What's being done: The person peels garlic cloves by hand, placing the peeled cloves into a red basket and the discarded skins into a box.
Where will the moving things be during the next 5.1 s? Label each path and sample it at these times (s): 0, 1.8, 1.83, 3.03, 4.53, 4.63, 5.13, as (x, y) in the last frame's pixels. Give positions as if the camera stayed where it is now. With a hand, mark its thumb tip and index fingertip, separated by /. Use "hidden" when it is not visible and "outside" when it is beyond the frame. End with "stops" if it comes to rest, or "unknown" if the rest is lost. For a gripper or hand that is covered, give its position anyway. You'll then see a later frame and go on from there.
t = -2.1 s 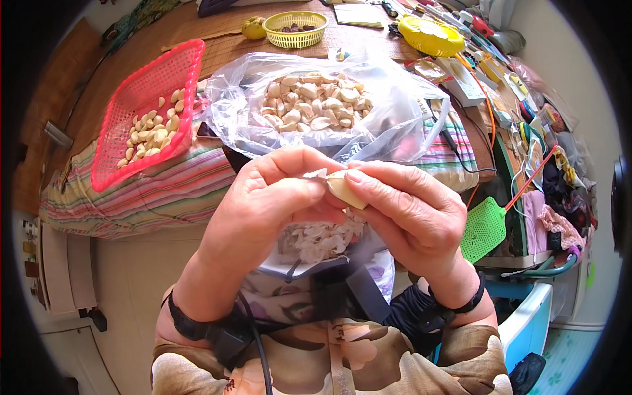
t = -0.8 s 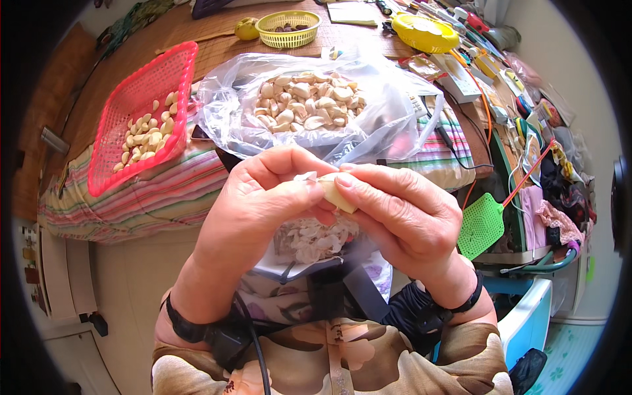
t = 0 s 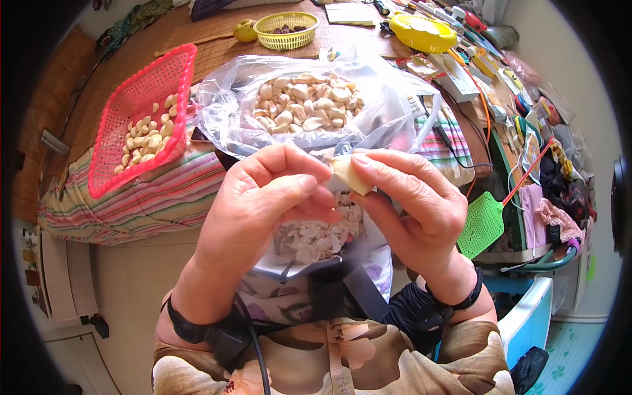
large pale garlic clove: (351, 174) (346, 178) (343, 179) (338, 188) (340, 185) (339, 184) (348, 175)
left hand: (308, 173)/(324, 166) (303, 189)/(309, 171) (298, 183)/(305, 153) (315, 194)/(341, 158) (316, 188)/(341, 158) (319, 187)/(341, 159) (318, 181)/(314, 127)
right hand: (360, 188)/(359, 159) (359, 197)/(357, 162) (358, 198)/(355, 163) (353, 199)/(348, 173) (351, 197)/(349, 169) (351, 198)/(349, 168) (358, 192)/(360, 160)

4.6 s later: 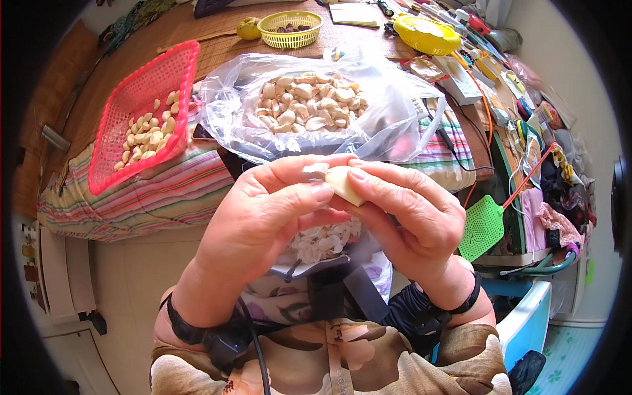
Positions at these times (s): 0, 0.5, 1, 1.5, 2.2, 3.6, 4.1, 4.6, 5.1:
large pale garlic clove: (344, 185) (353, 177) (344, 188) (344, 186) (357, 171) (350, 190) (354, 191) (359, 196) (365, 193)
left hand: (323, 188)/(346, 160) (323, 182)/(320, 127) (319, 191)/(322, 179) (321, 184)/(320, 178) (320, 189)/(322, 166) (316, 192)/(319, 189) (322, 191)/(326, 184) (325, 190)/(332, 185) (326, 190)/(334, 183)
right hand: (355, 199)/(355, 169) (363, 194)/(366, 161) (352, 204)/(355, 175) (354, 202)/(352, 173) (372, 181)/(365, 152) (362, 200)/(359, 174) (367, 199)/(357, 173) (359, 205)/(356, 172) (358, 209)/(353, 170)

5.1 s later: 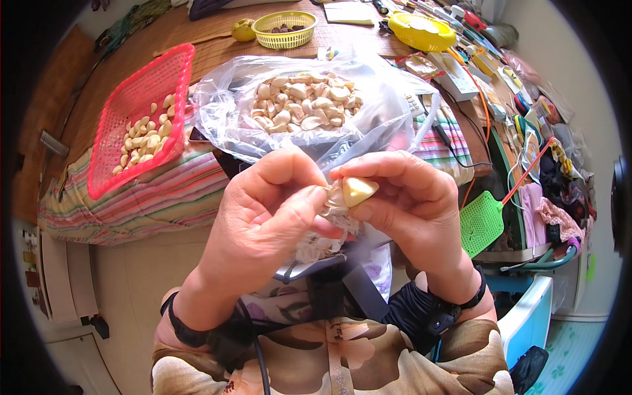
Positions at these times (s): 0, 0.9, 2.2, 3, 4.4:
large pale garlic clove: (358, 191) (378, 174) (342, 191) (343, 193) (346, 188)
left hand: (319, 189)/(327, 182) (320, 197)/(327, 189) (315, 195)/(328, 178) (316, 192)/(336, 178) (329, 195)/(341, 177)
right hand: (352, 207)/(346, 168) (379, 191)/(360, 149) (349, 204)/(338, 167) (350, 204)/(339, 166) (353, 192)/(342, 176)

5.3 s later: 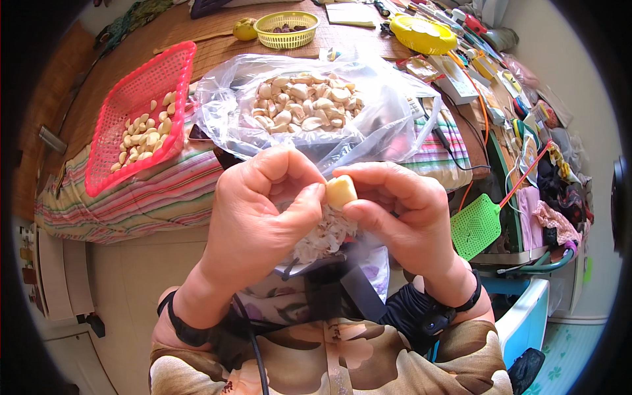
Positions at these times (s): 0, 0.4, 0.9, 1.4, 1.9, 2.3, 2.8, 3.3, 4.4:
large pale garlic clove: (340, 192) (349, 186) (375, 162) (354, 193) (344, 195) (328, 180) (332, 189) (317, 179) hidden
left hand: (316, 184)/(319, 183) (313, 186)/(319, 182) (318, 202)/(320, 204) (354, 224)/(350, 173) (335, 200)/(343, 174) (321, 196)/(328, 155) (326, 199)/(338, 170) (314, 188)/(331, 141) (260, 99)/(267, 88)
right hand: (347, 205)/(343, 175) (362, 191)/(343, 164) (396, 155)/(364, 149) (350, 209)/(352, 180) (342, 212)/(350, 180) (372, 183)/(367, 157) (358, 194)/(358, 173) (390, 181)/(384, 160) (396, 168)/(389, 149)

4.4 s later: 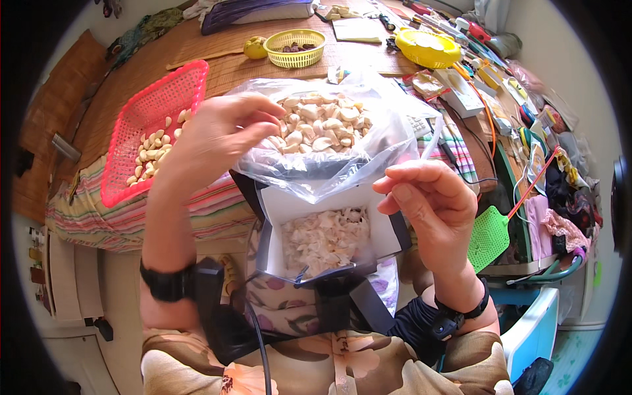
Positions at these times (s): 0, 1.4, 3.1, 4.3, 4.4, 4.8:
small garlic clove: hidden (346, 226) (385, 353) (355, 217) (357, 216) (354, 210)
left hand: (271, 123)/(278, 112) (364, 230)/(352, 153) outside (348, 239)/(361, 205) (349, 234)/(360, 200) (339, 226)/(347, 180)
right hand: (397, 187)/(390, 169) (336, 242)/(330, 205) outside (371, 249)/(381, 191) (370, 240)/(377, 183) (359, 223)/(348, 187)

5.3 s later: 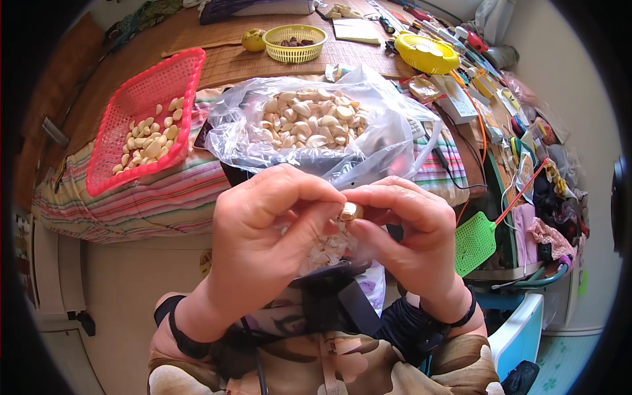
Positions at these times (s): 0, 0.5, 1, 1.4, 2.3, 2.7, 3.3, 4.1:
small garlic clove: (350, 211) (357, 194) (350, 195) (341, 204) (373, 195) (381, 190) (362, 200) (347, 218)
left hand: (331, 207)/(339, 197) (331, 205)/(338, 188) (325, 206)/(327, 201) (318, 209)/(323, 209) (317, 221)/(320, 225) (312, 211)/(332, 204) (331, 215)/(338, 205) (326, 223)/(326, 222)
right hand: (354, 219)/(347, 191) (360, 203)/(355, 179) (353, 204)/(360, 185) (351, 208)/(353, 195) (382, 195)/(377, 174) (392, 189)/(368, 160) (359, 206)/(360, 184) (356, 219)/(356, 201)

